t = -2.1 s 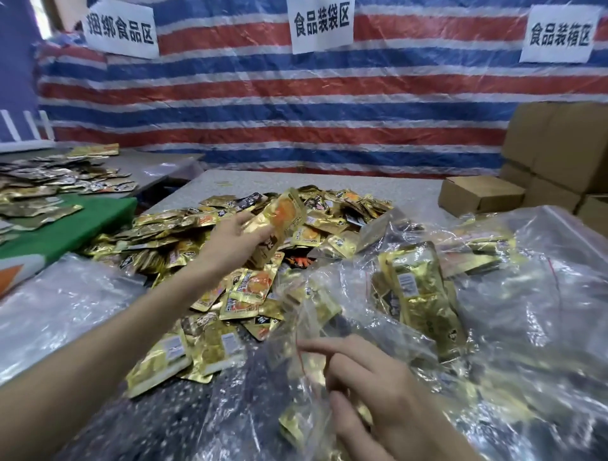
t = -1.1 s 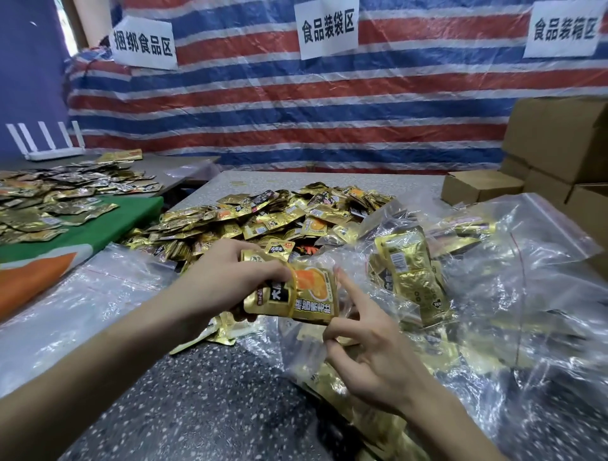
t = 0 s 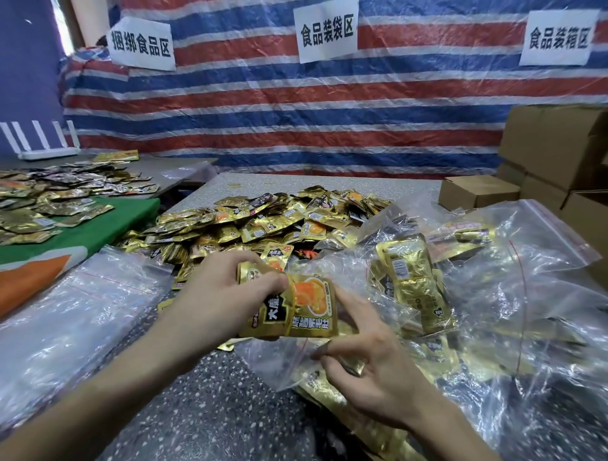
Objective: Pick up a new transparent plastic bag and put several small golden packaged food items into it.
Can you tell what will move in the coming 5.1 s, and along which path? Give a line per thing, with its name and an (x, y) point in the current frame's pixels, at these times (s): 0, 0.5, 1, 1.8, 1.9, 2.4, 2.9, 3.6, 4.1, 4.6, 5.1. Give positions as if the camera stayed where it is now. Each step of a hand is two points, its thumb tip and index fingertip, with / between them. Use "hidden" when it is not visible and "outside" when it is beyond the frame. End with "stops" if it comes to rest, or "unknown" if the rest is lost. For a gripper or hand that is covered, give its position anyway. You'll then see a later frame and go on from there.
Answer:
transparent zip bag: (290, 352) (289, 352) (307, 368) (315, 286) (310, 281) (308, 286) (281, 354) (304, 318) (324, 285) (326, 301) (317, 327)
bundle of golden snack packets: (287, 304) (290, 304) (310, 329) (281, 332) (280, 322) (266, 313) (281, 327) (303, 347) (326, 315) (319, 338) (309, 364)
bundle of golden snack packets: hidden hidden hidden hidden hidden hidden hidden hidden (302, 218) (292, 222) (289, 203)
left hand: (296, 280)/(289, 276) (295, 283)/(283, 287) (293, 322)/(295, 308) (287, 314)/(275, 308) (285, 303)/(270, 293) (261, 291)/(253, 290) (293, 294)/(273, 267) (290, 243)/(306, 242) (322, 228)/(306, 228) (300, 226)/(295, 208) (284, 206)/(281, 188)
right hand: (320, 360)/(310, 364) (320, 336)/(347, 322) (329, 337)/(351, 293) (347, 317)/(369, 327) (341, 319)/(356, 322) (329, 317)/(338, 322) (298, 332)/(311, 329) (370, 289)/(378, 277) (365, 290)/(373, 283) (371, 291)/(376, 283) (366, 296)/(375, 278)

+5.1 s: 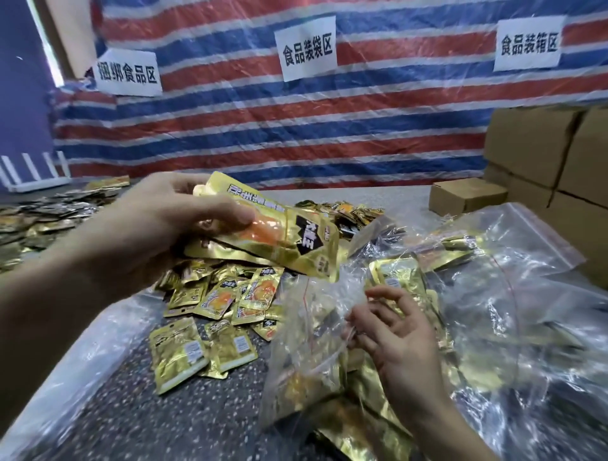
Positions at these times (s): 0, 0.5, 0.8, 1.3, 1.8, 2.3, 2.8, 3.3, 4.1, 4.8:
transparent zip bag: (306, 352) (302, 381) (300, 377) (295, 374) (231, 392) (211, 387) (199, 373) (200, 419) (214, 379) (203, 402)
bundle of golden snack packets: (299, 392) (299, 400) (300, 399) (290, 402) (230, 420) (216, 443) (199, 425) outside (201, 440) (195, 459)
bundle of golden snack packets: (266, 228) (311, 301) (295, 329) (302, 374) (244, 392) (228, 396) (221, 383) (231, 442) (246, 404) (235, 432)
left hand: (258, 234)/(257, 214) (327, 304)/(314, 280) (318, 319)/(295, 298) (287, 381)/(257, 367) (225, 352)/(228, 362) (160, 324)/(150, 334) (118, 313)/(139, 308) (111, 319)/(131, 314) (155, 298)/(146, 305) (181, 310)/(169, 316)
right hand: (353, 316)/(361, 296) (351, 315)/(358, 299) (340, 327)/(346, 299) (337, 332)/(343, 312) (287, 416)/(292, 395) (300, 364)/(306, 370) (298, 349)/(303, 342) (297, 321)/(306, 341) (315, 301)/(296, 307) (171, 348)/(196, 293)

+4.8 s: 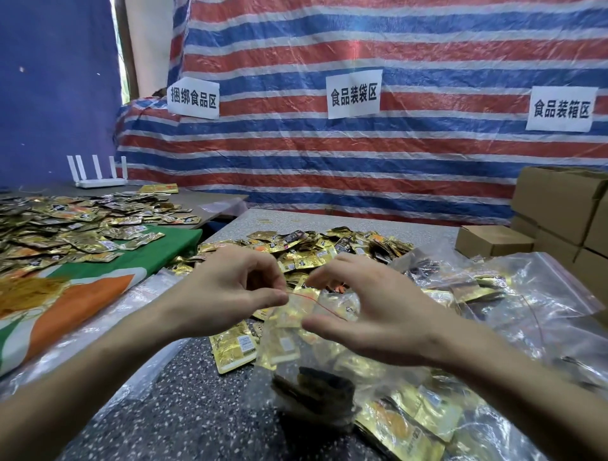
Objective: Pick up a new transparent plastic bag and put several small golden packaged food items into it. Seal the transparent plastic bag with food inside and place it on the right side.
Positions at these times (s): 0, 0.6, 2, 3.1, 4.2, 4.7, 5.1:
transparent zip bag: (309, 361) (300, 368) (351, 360) (361, 368) (388, 364) (353, 382) (353, 382)
bundle of golden snack packets: (304, 399) (307, 404) (311, 402) (290, 392) (356, 386) (342, 402) (342, 402)
bundle of golden snack packets: (328, 388) (325, 389) (348, 374) (346, 383) (391, 407) (368, 418) (368, 418)
transparent zip bag: hidden hidden hidden hidden hidden (122, 344) (105, 350)
left hand: (290, 295)/(284, 298) (294, 301)/(288, 305) (265, 283)/(267, 280) (328, 303)/(322, 305) (369, 283)/(370, 290) (312, 300)/(312, 298) (161, 357)/(142, 363)
right hand: (299, 316)/(302, 285) (288, 302)/(291, 306) (421, 329)/(434, 338) (349, 318)/(345, 316) (453, 323)/(454, 338) (398, 314)/(400, 302) (328, 343)/(326, 332)

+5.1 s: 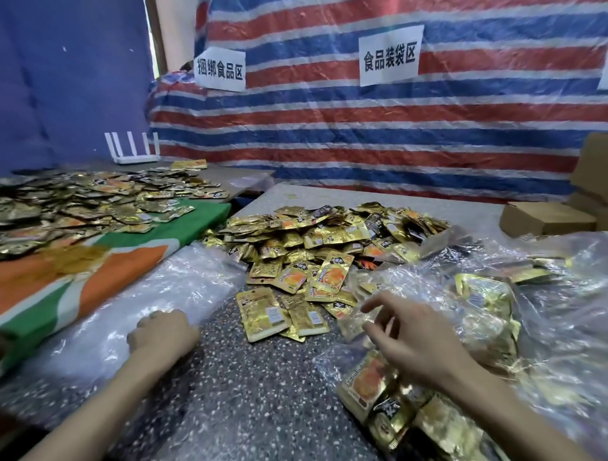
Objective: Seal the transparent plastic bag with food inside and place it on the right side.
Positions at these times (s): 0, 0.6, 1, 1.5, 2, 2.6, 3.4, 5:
transparent zip bag: (143, 314) (245, 276) (303, 332) (329, 339) (327, 302) (331, 259) (391, 220) (395, 226)
left hand: (194, 324)/(177, 328) (254, 295)/(271, 282) (312, 365)/(346, 365) (314, 389)/(342, 378) (309, 315)/(307, 324) (325, 271)/(318, 276) (336, 233)/(335, 229) (323, 213)/(320, 221)
right hand: (360, 319)/(358, 308) (352, 276)/(349, 309) (352, 299)/(354, 342) (357, 342)/(372, 355) (383, 309)/(405, 317) (359, 303)/(364, 306) (371, 288)/(382, 280) (393, 282)/(391, 285)

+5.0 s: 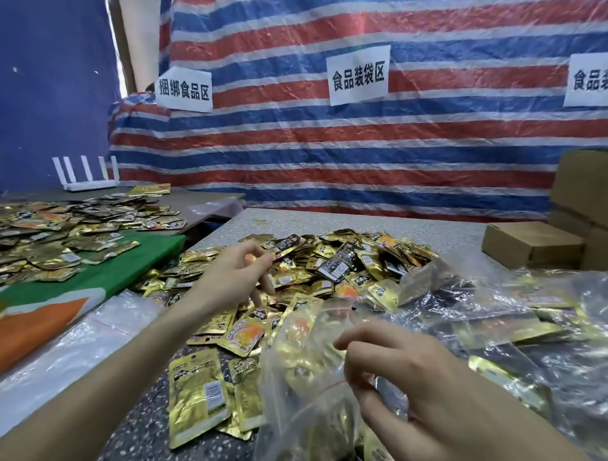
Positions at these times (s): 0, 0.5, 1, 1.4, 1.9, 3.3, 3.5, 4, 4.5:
transparent zip bag: (309, 385) (310, 380) (312, 376) (305, 435) outside outside outside outside outside
bundle of golden snack packets: hidden (251, 264) (260, 243) (304, 290) (300, 305) outside outside outside outside
left hand: (273, 257)/(270, 266) (262, 269)/(258, 258) (259, 228)/(262, 238) (275, 253)/(272, 243) (305, 295)/(301, 250) (140, 392)/(160, 337) (151, 405)/(143, 398) (87, 428)/(80, 441) (168, 430)/outside

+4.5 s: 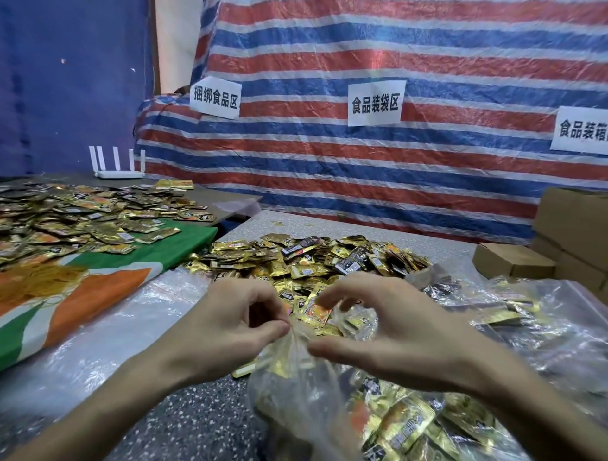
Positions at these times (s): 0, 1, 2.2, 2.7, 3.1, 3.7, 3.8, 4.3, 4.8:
transparent zip bag: (304, 399) (358, 423) (372, 436) (375, 434) (376, 409) (355, 390) (355, 386) (355, 390) (349, 391)
bundle of golden snack packets: hidden hidden hidden hidden outside (365, 459) (355, 454) (336, 455) (318, 452)
bundle of golden snack packets: (290, 439) (306, 442) outside (350, 445) (362, 432) (352, 407) (345, 402) (347, 408) (345, 416)
left hand: (287, 327)/(287, 335) (332, 336)/(326, 340) (362, 356)/(350, 363) (375, 369)/(361, 376) (362, 317)/(353, 325) (322, 298)/(315, 303) (323, 297)/(312, 299) (312, 301)/(306, 306) (317, 300)/(309, 308)
right hand: (307, 349)/(308, 304) (323, 337)/(334, 346) (359, 368)/(363, 368) (355, 372)/(356, 365) (361, 324)/(373, 336) (406, 333)/(414, 345) (414, 333)/(421, 343) (427, 345)/(430, 354) (427, 354)/(434, 361)

